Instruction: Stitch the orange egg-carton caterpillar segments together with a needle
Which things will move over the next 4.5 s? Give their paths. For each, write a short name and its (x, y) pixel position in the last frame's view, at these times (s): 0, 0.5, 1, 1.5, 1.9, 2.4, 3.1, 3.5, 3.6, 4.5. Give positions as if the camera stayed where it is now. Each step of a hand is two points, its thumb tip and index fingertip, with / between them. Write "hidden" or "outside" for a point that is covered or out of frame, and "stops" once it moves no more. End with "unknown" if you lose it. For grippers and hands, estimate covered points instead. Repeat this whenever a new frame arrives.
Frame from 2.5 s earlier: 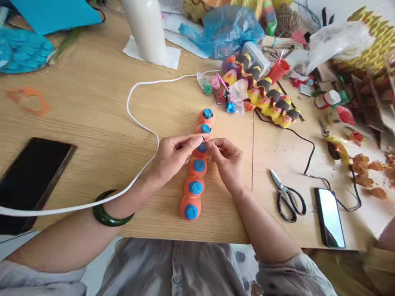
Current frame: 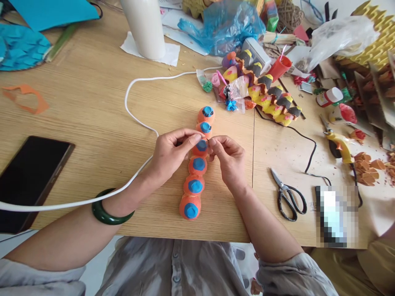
black clay lump: (179, 142) (188, 129) (187, 131) (187, 132) (185, 139) (182, 148) (181, 145) (175, 138) (176, 139) hidden
left hand: (201, 135)/(204, 138) (190, 137)/(195, 122) (197, 127)/(195, 130) (188, 129)/(193, 126) (202, 136)/(206, 132) (207, 145)/(208, 145) (205, 140)/(205, 151) (198, 132)/(203, 138) (198, 132)/(203, 138) (191, 130)/(196, 125)
right hand: (208, 138)/(208, 146) (216, 130)/(210, 143) (217, 131)/(210, 143) (210, 136)/(211, 142) (213, 133)/(207, 149) (209, 136)/(206, 158) (205, 147)/(199, 141) (217, 134)/(213, 144) (219, 131)/(216, 143) (221, 128)/(222, 147)

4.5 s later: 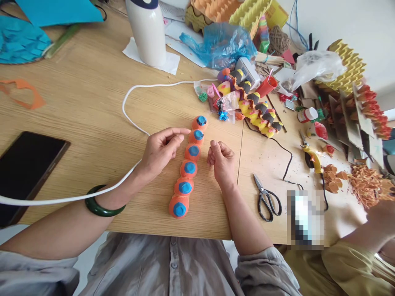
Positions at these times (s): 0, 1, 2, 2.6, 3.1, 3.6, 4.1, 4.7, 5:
black clay lump: hidden (181, 163) (178, 153) (176, 151) stops
left hand: (185, 137)/(190, 132) (201, 159)/(202, 162) (200, 154)/(203, 145) (198, 147)/(201, 144) (196, 144)/(196, 147) (198, 147)/(200, 148) (197, 144)/(199, 141) (198, 148)/(198, 151) (197, 144)/(198, 137)
right hand: (211, 138)/(211, 154) (201, 147)/(200, 166) (202, 143)/(200, 160) (200, 145)/(197, 156) (201, 144)/(197, 156) (199, 145)/(197, 156) (200, 145)/(197, 154) (198, 146)/(197, 157) (201, 145)/(197, 154)

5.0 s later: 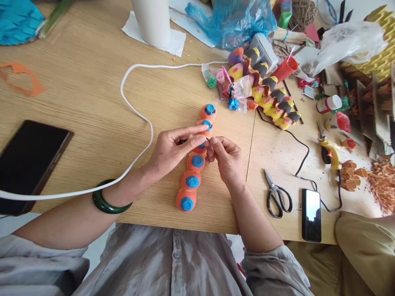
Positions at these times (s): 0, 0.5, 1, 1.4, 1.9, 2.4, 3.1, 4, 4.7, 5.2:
left hand: (207, 136)/(207, 128) (206, 138)/(207, 142) (207, 136)/(209, 135) (205, 137)/(205, 141) (207, 138)/(209, 139) (202, 132)/(207, 135) (207, 138)/(209, 137) (203, 134)/(205, 132) (206, 139)/(207, 141) (205, 136)/(207, 142)

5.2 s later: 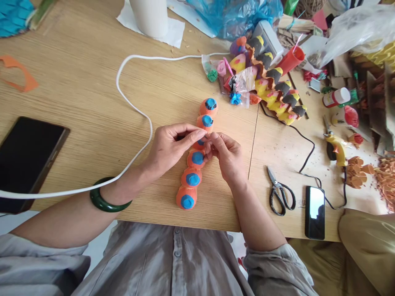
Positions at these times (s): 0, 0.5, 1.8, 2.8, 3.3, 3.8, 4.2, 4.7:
black clay lump: hidden hidden hidden hidden hidden (181, 143) (179, 138) (177, 132)
tiny black clay strip: hidden hidden (205, 136) (203, 129) (204, 132) (206, 135) (206, 133) (202, 127)
left hand: (205, 132)/(207, 138) (204, 131)/(207, 134) (206, 134)/(193, 153) (200, 126)/(193, 149) (200, 129)/(202, 145) (204, 135)/(208, 132) (202, 129)/(206, 132) (201, 128)/(200, 131)
right hand: (211, 130)/(204, 143) (209, 132)/(207, 143) (209, 140)/(200, 138) (208, 133)/(206, 138) (209, 133)/(204, 139) (208, 132)/(207, 141) (209, 132)/(208, 139) (218, 126)/(211, 135)

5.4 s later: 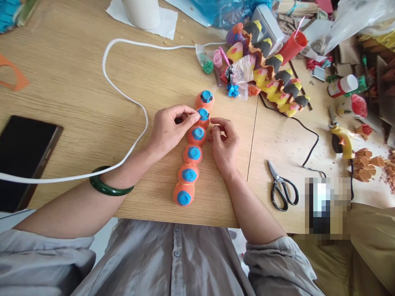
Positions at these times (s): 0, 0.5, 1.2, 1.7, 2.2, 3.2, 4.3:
black clay lump: (178, 120) (179, 118) (177, 115) (177, 116) (177, 115) (194, 123) (200, 129)
left hand: (200, 115)/(199, 119) (198, 114)/(197, 119) (195, 110)/(194, 115) (196, 113)/(197, 107) (193, 111)/(198, 109) (195, 125)/(201, 96) (203, 133)/(206, 129)
right hand: (214, 124)/(210, 122) (213, 126)/(209, 123) (214, 127)/(208, 123) (214, 128)/(209, 122) (214, 128)/(209, 122) (210, 133)/(209, 117) (209, 133)/(208, 135)

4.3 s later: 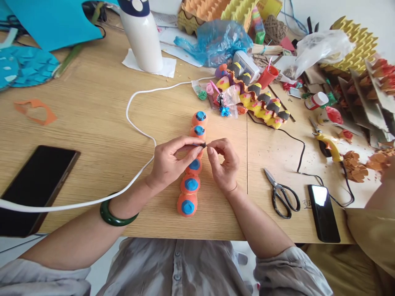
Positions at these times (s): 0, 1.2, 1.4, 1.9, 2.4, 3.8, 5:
black clay lump: (199, 145) (199, 143) (199, 143) (199, 144) (198, 144) (186, 137) (179, 150)
tiny black clay strip: hidden hidden hidden hidden hidden (212, 142) (203, 145)
left hand: (203, 148)/(205, 144) (200, 146)/(205, 140) (199, 146)/(205, 139) (200, 147)/(204, 139) (200, 147)/(204, 139) (188, 139)/(186, 136) (201, 144)/(202, 146)
right hand: (207, 147)/(206, 150) (210, 142)/(206, 141) (203, 147)/(202, 144) (204, 146)/(203, 144) (205, 145)/(204, 148) (218, 133)/(209, 152) (211, 139)/(203, 148)

